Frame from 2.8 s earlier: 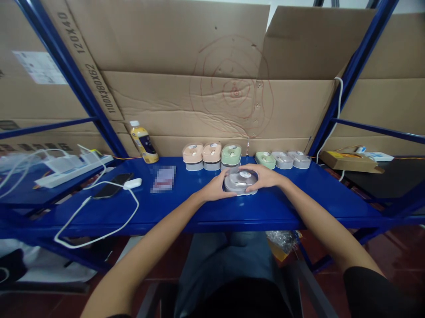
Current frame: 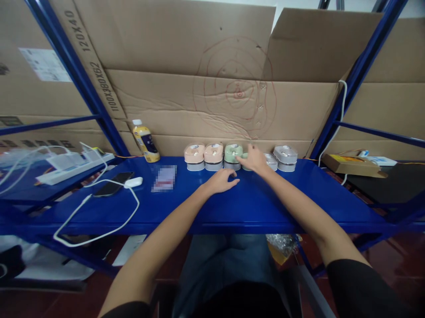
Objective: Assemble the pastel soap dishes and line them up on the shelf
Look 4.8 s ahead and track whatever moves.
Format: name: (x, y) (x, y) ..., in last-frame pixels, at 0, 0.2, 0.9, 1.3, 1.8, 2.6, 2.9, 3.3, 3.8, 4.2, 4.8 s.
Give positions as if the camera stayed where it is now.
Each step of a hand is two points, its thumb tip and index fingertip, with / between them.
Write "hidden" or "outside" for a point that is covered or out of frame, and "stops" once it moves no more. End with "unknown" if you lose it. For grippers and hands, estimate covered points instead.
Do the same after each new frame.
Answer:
green soap dish: (232, 153) (231, 152) (237, 165) (235, 180) (236, 182) (237, 184) (238, 183) (237, 184) (236, 184) (264, 148) (270, 154)
clear soap dish lid: hidden hidden (237, 161) (236, 177) (253, 161) (241, 172) (238, 178) (237, 180) (237, 179) hidden hidden
left hand: (239, 181)/(238, 179) (236, 183)/(235, 181) (228, 171)/(225, 157) (235, 196)/(232, 167) (235, 193)/(237, 182) (235, 196)/(232, 166) (237, 197)/(231, 164) (236, 198)/(234, 168) (233, 194)/(232, 169) (230, 179)/(226, 167) (230, 180)/(226, 169)
right hand: (237, 157)/(246, 148) (224, 157)/(236, 148) (248, 168)/(241, 158) (237, 193)/(234, 170) (249, 166)/(250, 158) (242, 186)/(237, 167) (238, 191)/(232, 171) (238, 196)/(230, 172) (241, 196)/(235, 173) (260, 155)/(271, 144) (243, 159)/(247, 149)

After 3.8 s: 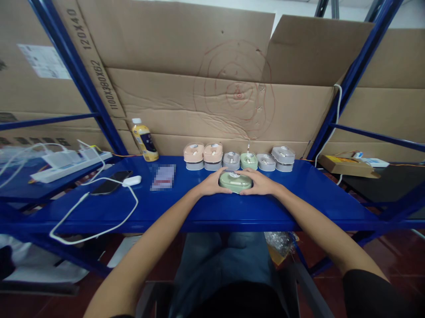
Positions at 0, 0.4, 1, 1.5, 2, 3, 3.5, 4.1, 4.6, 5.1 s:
green soap dish: (236, 182) (263, 148) (268, 154) stops
gray soap dish: (231, 161) (231, 161) (231, 161) (230, 173) (234, 184) (234, 182) (234, 179) (234, 179) (245, 150) (244, 152)
clear soap dish lid: hidden hidden hidden (230, 170) (242, 163) (243, 166) (234, 175) (234, 177) hidden hidden
left hand: (232, 193)/(231, 168) (229, 179)/(225, 166) (229, 179)/(225, 169) (225, 170)/(221, 162) (231, 194)/(230, 164) (234, 192)/(232, 171) (236, 193)/(227, 161) (235, 193)/(226, 163) (224, 172)/(220, 161) (225, 163)/(225, 148)
right hand: (240, 195)/(233, 172) (258, 155)/(269, 144) (242, 159)/(246, 149) (223, 183)/(229, 170) (241, 173)/(241, 159) (243, 177)/(241, 160) (235, 191)/(228, 168) (236, 192)/(228, 169) (241, 158)/(251, 146) (234, 152)/(244, 146)

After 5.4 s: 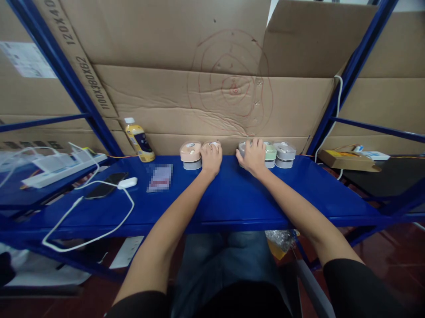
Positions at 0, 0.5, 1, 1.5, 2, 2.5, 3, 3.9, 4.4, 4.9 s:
pink soap dish: (211, 148) (215, 147) (237, 175) (229, 181) (229, 180) (228, 181) (229, 180) (231, 162) (230, 158) (230, 158)
gray soap dish: (211, 164) (211, 164) (211, 164) (211, 164) (211, 164) (211, 164) (211, 164) (211, 164) (217, 164) (232, 184)
clear soap dish lid: hidden hidden (239, 171) (229, 176) (242, 158) (238, 164) (231, 177) hidden hidden hidden
left hand: (219, 155)/(222, 147) (219, 155)/(223, 147) (224, 184)/(233, 180) (228, 194)/(222, 165) (224, 185)/(228, 180) (225, 188)/(224, 176) (230, 193)/(221, 163) (231, 170)/(231, 161) (229, 179)/(220, 164) (227, 199)/(225, 169)
right hand: (237, 151)/(244, 145) (252, 146)/(257, 145) (237, 185)/(231, 165) (232, 191)/(225, 169) (241, 163)/(238, 153) (239, 176)/(234, 160) (233, 189)/(225, 170) (249, 156)/(248, 157) (247, 156)/(247, 158) (228, 196)/(222, 172)

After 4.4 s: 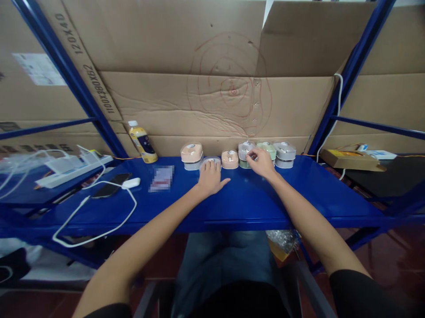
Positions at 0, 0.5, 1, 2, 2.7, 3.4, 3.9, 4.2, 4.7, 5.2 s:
gray soap dish: (211, 164) (225, 181) (230, 182) (228, 180) (228, 178) (227, 179) (227, 179) (225, 179) (222, 148) (230, 150)
clear soap dish lid: hidden (226, 178) (248, 153) (232, 172) (229, 175) (228, 176) (228, 176) (227, 176) hidden hidden
left hand: (229, 179)/(220, 165) (226, 199)/(224, 169) (229, 191)/(230, 179) (230, 189)/(219, 162) (230, 191)/(222, 166) (227, 194)/(221, 169) (226, 193)/(220, 170) (225, 193)/(222, 168) (228, 155)/(212, 147) (228, 149)/(219, 145)
right hand: (247, 157)/(246, 159) (227, 196)/(221, 173) (245, 158)/(243, 151) (234, 181)/(230, 165) (232, 187)/(225, 170) (233, 187)/(226, 170) (233, 186)/(227, 170) (232, 186)/(226, 169) (260, 142)/(257, 146) (261, 142)/(257, 148)

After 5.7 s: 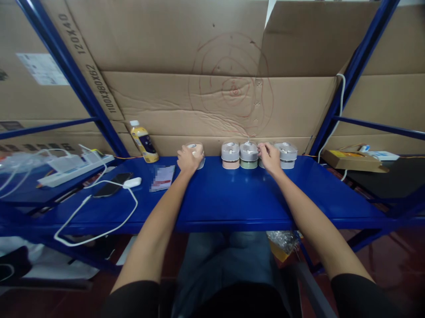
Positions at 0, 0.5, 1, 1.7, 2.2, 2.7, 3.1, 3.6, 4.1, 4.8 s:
pink soap dish: (195, 152) (227, 168) (228, 181) (215, 159) (228, 180) (231, 180) (232, 181) (231, 182) (229, 183) (214, 163)
clear soap dish lid: hidden (228, 164) (232, 173) (250, 154) (233, 175) (234, 176) (234, 178) (233, 177) (231, 179) hidden
left hand: (204, 156)/(187, 148) (227, 181)/(222, 155) (230, 193)/(228, 165) (213, 166)/(215, 165) (233, 192)/(225, 163) (235, 194)/(231, 160) (232, 194)/(233, 165) (231, 195)/(233, 164) (232, 196)/(232, 167) (212, 170)/(211, 162)
right hand: (260, 143)/(257, 150) (234, 180)/(233, 155) (230, 187)/(226, 165) (245, 160)/(247, 149) (233, 189)/(226, 166) (231, 192)/(223, 170) (231, 194)/(224, 171) (230, 194)/(224, 172) (231, 197)/(223, 172) (239, 167)/(239, 163)

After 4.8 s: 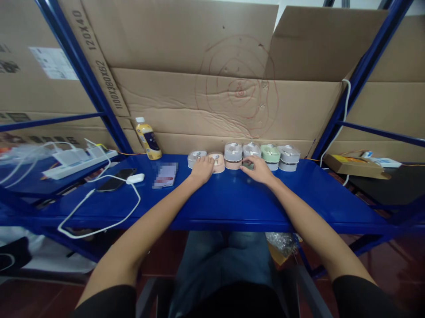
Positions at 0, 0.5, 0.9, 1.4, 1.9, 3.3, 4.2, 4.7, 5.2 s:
gray soap dish: (195, 158) (196, 160) (224, 183) (234, 182) (222, 158) (218, 182) (193, 168) (196, 159) (203, 147)
clear soap dish lid: hidden hidden (225, 179) (242, 165) (253, 154) (219, 178) hidden hidden hidden
left hand: (214, 169)/(213, 161) (206, 172)/(200, 159) (225, 195)/(223, 181) (233, 192)/(233, 169) (218, 167)/(220, 162) (215, 196)/(214, 184) (205, 180)/(194, 169) (205, 165)/(196, 156) (210, 154)/(198, 144)
right hand: (241, 167)/(242, 163) (240, 168)/(240, 166) (231, 198)/(224, 167) (238, 173)/(239, 161) (247, 160)/(250, 151) (232, 184)/(229, 170) (307, 146)/(305, 148) (296, 150)/(293, 154) (298, 149)/(292, 154)

